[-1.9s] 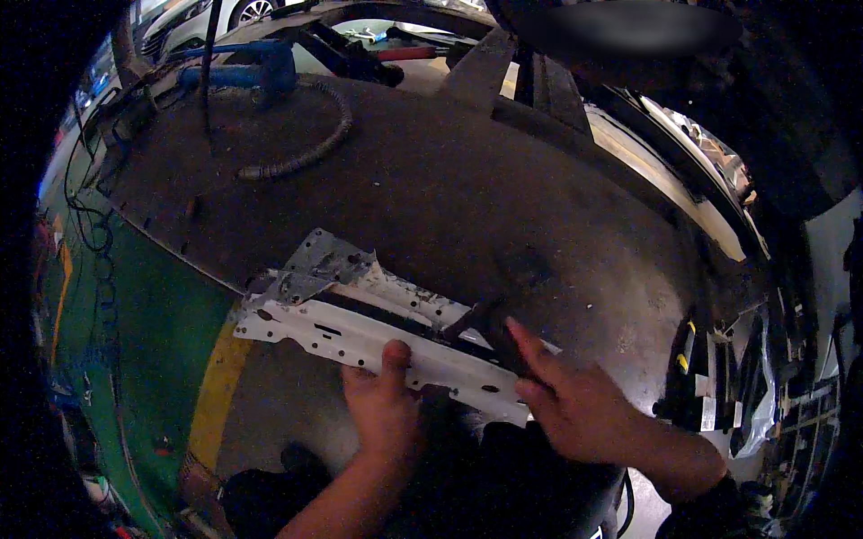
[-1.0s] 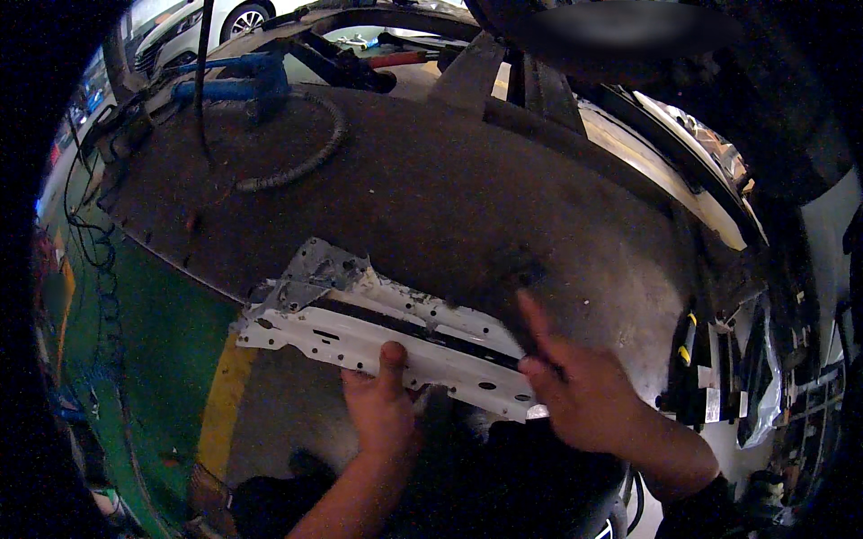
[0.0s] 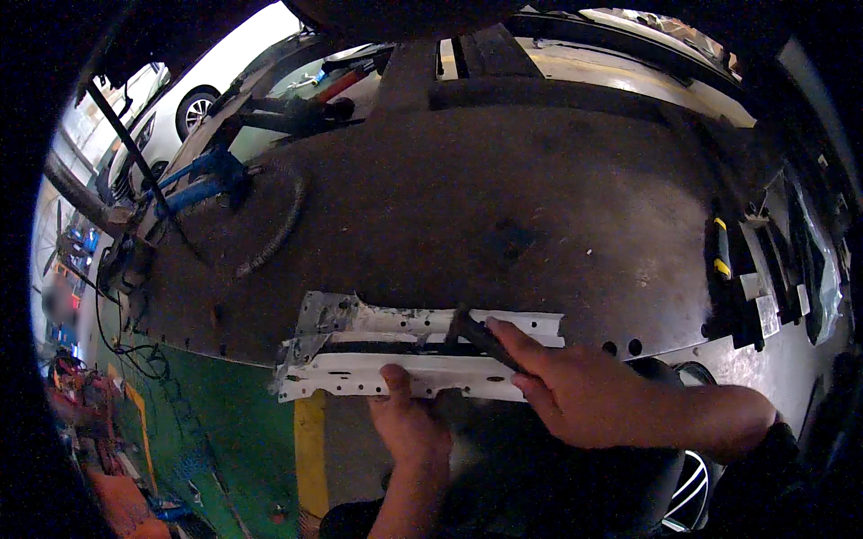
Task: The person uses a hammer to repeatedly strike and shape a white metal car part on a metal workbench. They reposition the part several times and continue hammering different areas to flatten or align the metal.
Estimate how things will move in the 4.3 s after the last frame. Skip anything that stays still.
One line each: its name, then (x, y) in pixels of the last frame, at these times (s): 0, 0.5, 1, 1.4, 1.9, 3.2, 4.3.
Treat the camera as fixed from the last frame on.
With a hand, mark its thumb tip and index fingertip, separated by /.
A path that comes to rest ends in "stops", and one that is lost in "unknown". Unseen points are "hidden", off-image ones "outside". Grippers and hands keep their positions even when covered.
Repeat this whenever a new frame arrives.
white metal car body part: (415, 350) (407, 356) (408, 358) (389, 358) (420, 351) (400, 360) (365, 401)
dark body hammer: (488, 342) (502, 319) (490, 331) (493, 324) (498, 320) (497, 334) (561, 278)
left hand: (392, 362)/(393, 351) (388, 368)/(390, 355) (398, 372)/(403, 365) (480, 388)/(449, 327) (422, 404)/(394, 339) (381, 387)/(401, 373) (330, 438)/(359, 424)
right hand: (526, 384)/(505, 320) (518, 364)/(509, 294) (521, 386)/(537, 345) (515, 373)/(533, 338) (513, 371)/(531, 339) (520, 383)/(535, 342) (541, 283)/(559, 264)

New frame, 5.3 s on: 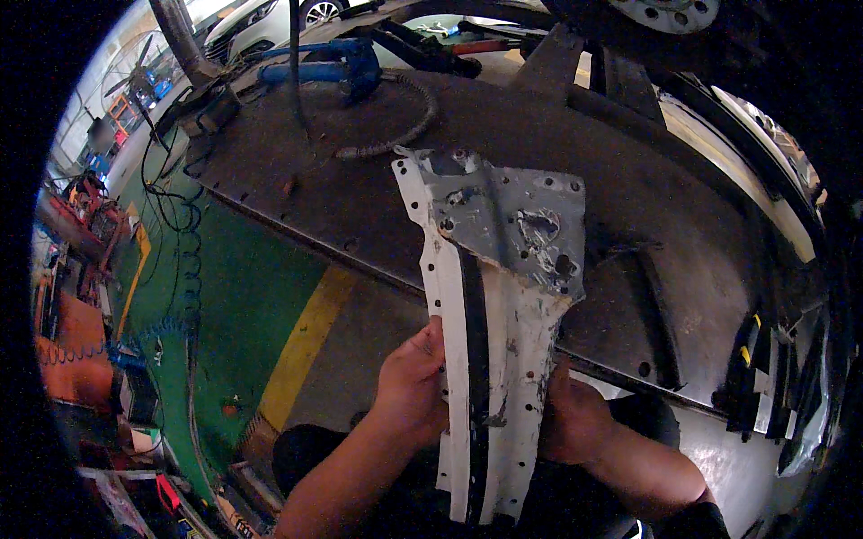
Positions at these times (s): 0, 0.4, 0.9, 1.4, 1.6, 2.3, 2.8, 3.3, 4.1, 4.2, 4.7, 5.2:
white metal car body part: (496, 317) (507, 311) (514, 319) (531, 308) (493, 292) (465, 283) (470, 284) (457, 312) (498, 310) (497, 307) (511, 319) (510, 325)
dark body hammer: (654, 299) (654, 299) (654, 299) (654, 299) (654, 299) (654, 299) (654, 299) (654, 299) (654, 299) (654, 299) (657, 291) (568, 321)
left hand: (438, 326)/(468, 320) (450, 336)/(478, 334) (455, 340)/(489, 344) (510, 399)/(493, 341) (490, 390)/(474, 347) (460, 388)/(457, 357) (470, 362)/(466, 348) (467, 359)/(464, 342) (465, 324)/(471, 328) (466, 323)/(476, 326) (474, 313)/(489, 323) (478, 307)/(486, 328)
right hand: (527, 384)/(498, 381) (531, 383)/(512, 344) (522, 389)/(512, 360) (518, 390)/(520, 346) (527, 424)/(512, 350) (539, 436)/(515, 368) (515, 463)/(509, 371) (526, 405)/(519, 349) (538, 340)/(542, 316) (565, 328)/(565, 310) (664, 329)/(680, 313) (607, 384)/(606, 334)

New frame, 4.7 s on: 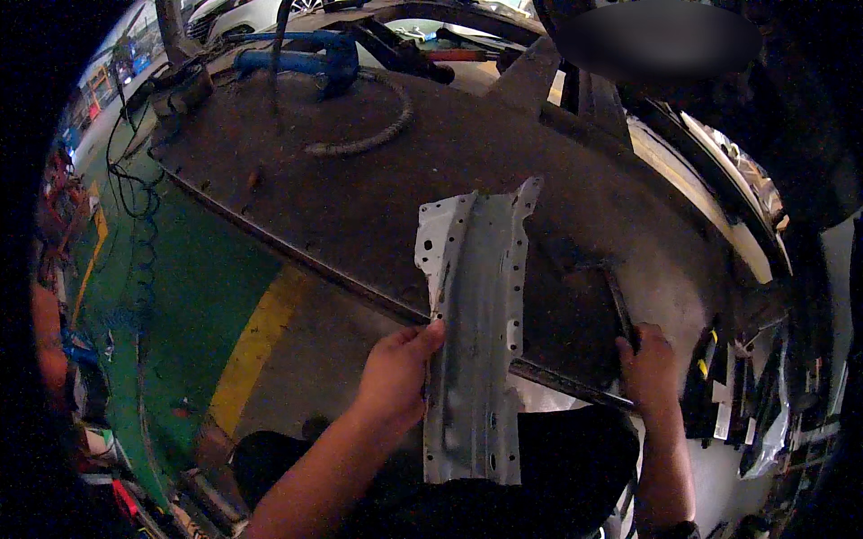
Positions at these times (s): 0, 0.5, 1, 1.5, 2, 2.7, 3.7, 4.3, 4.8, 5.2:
white metal car body part: (475, 330) (474, 337) (473, 296) (455, 291) (462, 294) (465, 288) (471, 283) (473, 294) stops
dark body hammer: (618, 307) (533, 334) (546, 353) (520, 351) (509, 350) (506, 352) (501, 337) (536, 340) (509, 344) (539, 352)
left hand: (438, 323)/(452, 334) (443, 318)/(448, 339) (465, 340)/(483, 344) (489, 350)/(486, 363) (437, 314)/(441, 332) stops
right hand: (624, 343)/(640, 328) (573, 397)/(572, 348) (565, 450)/(584, 383) (540, 437)/(553, 377) (524, 432)/(535, 378) (520, 434)/(532, 388) (518, 429)/(531, 372) (533, 419)/(548, 368) (533, 424)/(540, 370) (545, 427)/(563, 379)

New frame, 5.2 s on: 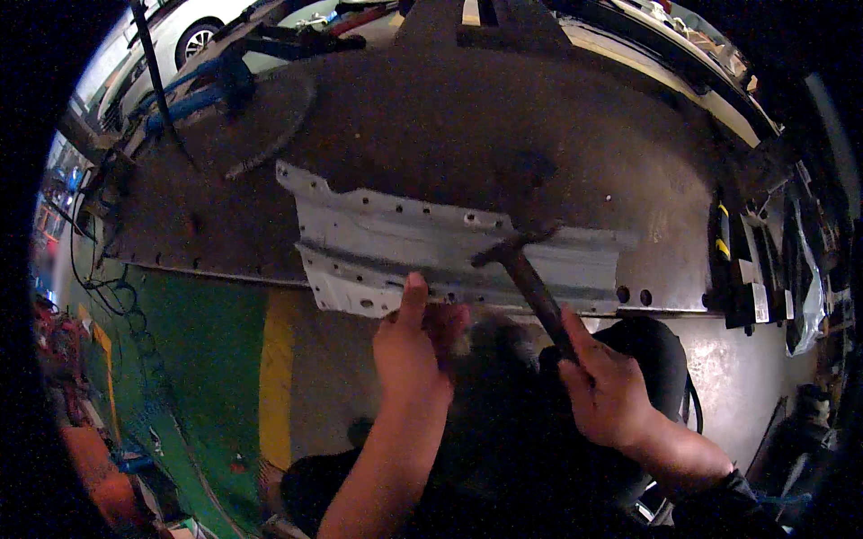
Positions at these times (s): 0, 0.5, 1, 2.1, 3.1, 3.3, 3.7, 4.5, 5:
white metal car body part: (438, 253) (431, 270) (431, 268) (434, 270) (456, 258) (441, 287) (346, 285) (400, 253) (455, 238)
dark body hammer: (533, 290) (517, 292) (502, 299) (514, 298) (656, 224) (653, 225) (665, 238) stops
left hand: (416, 281)/(429, 294) (396, 292)/(371, 281) (399, 295)/(373, 282) (402, 292)/(380, 287) (467, 288)/(465, 293) (443, 316)/(445, 316) (351, 341)/(361, 307) (348, 310)/(380, 290) (471, 402)/(405, 292)
right hand: (570, 369)/(572, 311) (567, 376)/(563, 312) (543, 383)/(539, 325) (544, 383)/(542, 327) (683, 269)/(692, 247) (676, 263)/(684, 244) (581, 321)/(553, 300) (468, 386)/(446, 350) (510, 372)/(486, 335)

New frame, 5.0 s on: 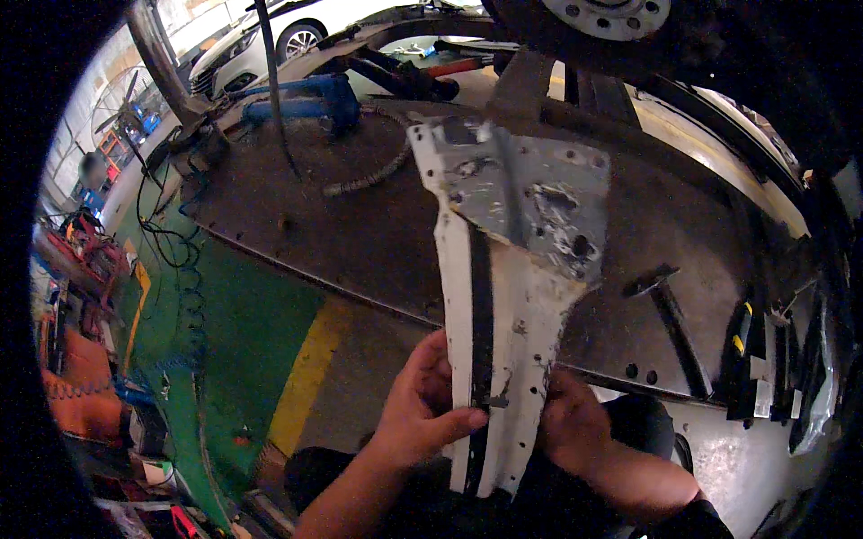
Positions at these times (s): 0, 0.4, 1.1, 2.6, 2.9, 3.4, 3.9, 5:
white metal car body part: (506, 296) (527, 306) (530, 337) (537, 310) (526, 302) (506, 331) (448, 333) (489, 346)
small dark metal block: (577, 252) (577, 252) (577, 252) (577, 252) (577, 252) (577, 252) (588, 254) (560, 324)
left hand: (488, 416)/(459, 327) (484, 440)/(465, 348) (477, 426)/(489, 377) (499, 442)/(465, 344) (488, 432)/(445, 342) (487, 433)/(442, 363) (446, 410)/(411, 356) (492, 407)/(449, 373)
right hand: (522, 405)/(511, 376) (535, 402)/(517, 371) (523, 412)/(502, 398) (631, 323)/(571, 303) (578, 359)/(569, 333) (534, 353)/(534, 335) (586, 275)/(600, 240) (553, 360)/(560, 313)

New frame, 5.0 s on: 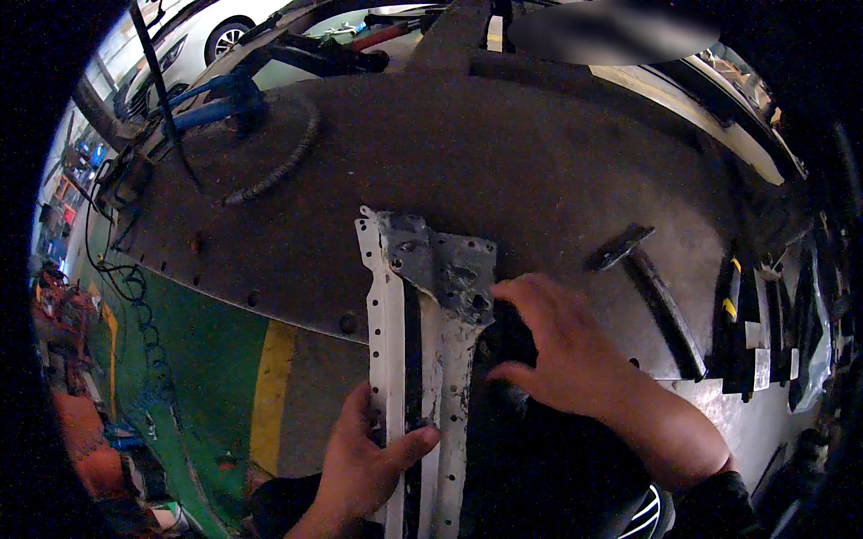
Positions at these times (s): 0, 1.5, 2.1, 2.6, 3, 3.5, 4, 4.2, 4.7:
white metal car body part: (425, 357) (448, 376) (447, 376) (452, 375) (445, 376) stops
dark body hammer: (655, 291) (566, 368) (542, 356) (545, 344) (527, 345) (549, 294) (522, 346) (574, 311) (521, 325)
left hand: (436, 433)/(386, 391) (449, 430)/(426, 401) (452, 427)/(430, 398) (453, 427)/(433, 401) (452, 424)/(433, 397) stops
right hand: (505, 365)/(505, 309) (600, 419)/(594, 365) (570, 416)/(565, 341) (575, 405)/(563, 340) (574, 391)/(558, 330) (571, 370)/(558, 300) (569, 392)/(555, 331) (582, 391)/(571, 319) (566, 376)/(549, 320)

